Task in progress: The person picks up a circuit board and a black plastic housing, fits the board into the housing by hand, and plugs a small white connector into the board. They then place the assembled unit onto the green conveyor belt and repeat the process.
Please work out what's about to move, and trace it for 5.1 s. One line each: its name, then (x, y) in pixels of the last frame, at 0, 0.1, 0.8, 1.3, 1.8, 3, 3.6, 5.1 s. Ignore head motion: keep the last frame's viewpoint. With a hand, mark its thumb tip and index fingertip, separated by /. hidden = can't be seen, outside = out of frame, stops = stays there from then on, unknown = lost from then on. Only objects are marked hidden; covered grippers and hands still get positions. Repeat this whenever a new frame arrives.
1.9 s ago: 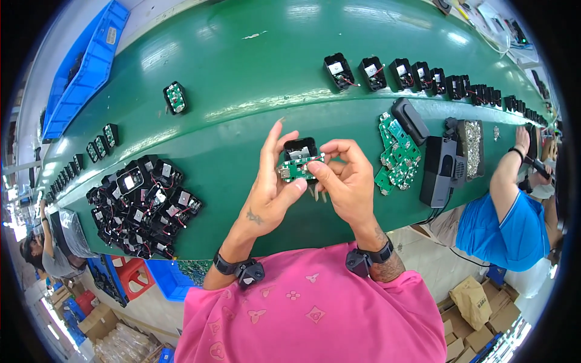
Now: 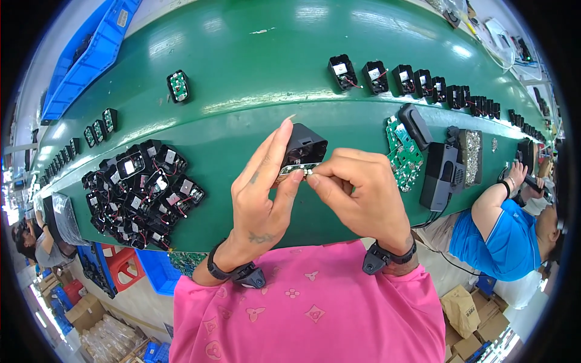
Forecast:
black plastic housing: (304, 149) (306, 148) (294, 146) (299, 148) (295, 149) (284, 153) (295, 141) (185, 82)
green circuit board: (299, 169) (300, 168) (293, 165) (293, 169) (290, 169) (299, 153) (294, 156) (185, 81)
black plastic housing: (342, 73) (342, 73) (342, 73) (342, 73) (342, 73) (342, 73) (342, 73) (315, 77)
left hand: (296, 172)/(288, 124) (297, 171)/(286, 124) (289, 168)/(275, 124) (292, 170)/(278, 123) (288, 171)/(278, 128) (286, 172)/(285, 135) (279, 161)/(287, 124) (325, 92)/(316, 52)
right hand: (314, 178)/(320, 179) (312, 184)/(318, 184) (307, 179)/(309, 177) (307, 182)/(313, 185) (303, 181)/(309, 184) (311, 148)/(308, 157) (300, 149)/(310, 163) (391, 138)/(404, 132)

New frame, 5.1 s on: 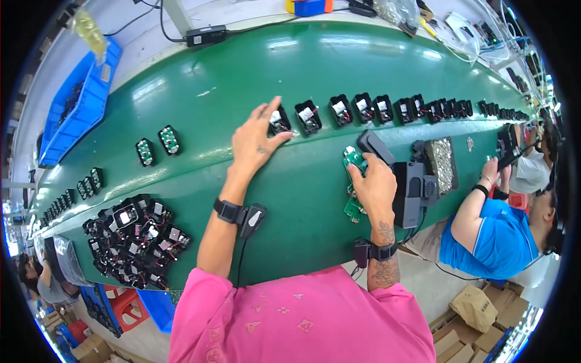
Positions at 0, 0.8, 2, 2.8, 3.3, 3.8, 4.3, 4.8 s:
black plastic housing: (277, 121) (253, 177) (256, 185) (275, 191) (257, 184) (259, 191) (260, 190) (260, 179)
green circuit board: (355, 161) (284, 204) (286, 201) (280, 200) (275, 193) (276, 196) (278, 198) (277, 186)
left hand: (285, 135)/(272, 99) (279, 199)/(279, 191) (275, 203)/(274, 180) (285, 207)/(276, 168) (272, 202)/(254, 158) (268, 205)/(261, 157) (271, 207)/(271, 162) (272, 195)/(265, 156)
right hand: (353, 166)/(366, 158) (296, 201)/(296, 193) (296, 194)/(296, 200) (286, 200)/(284, 189) (289, 205)/(288, 199) (290, 205)/(289, 200) (290, 205)/(291, 202) (292, 190)/(295, 187)

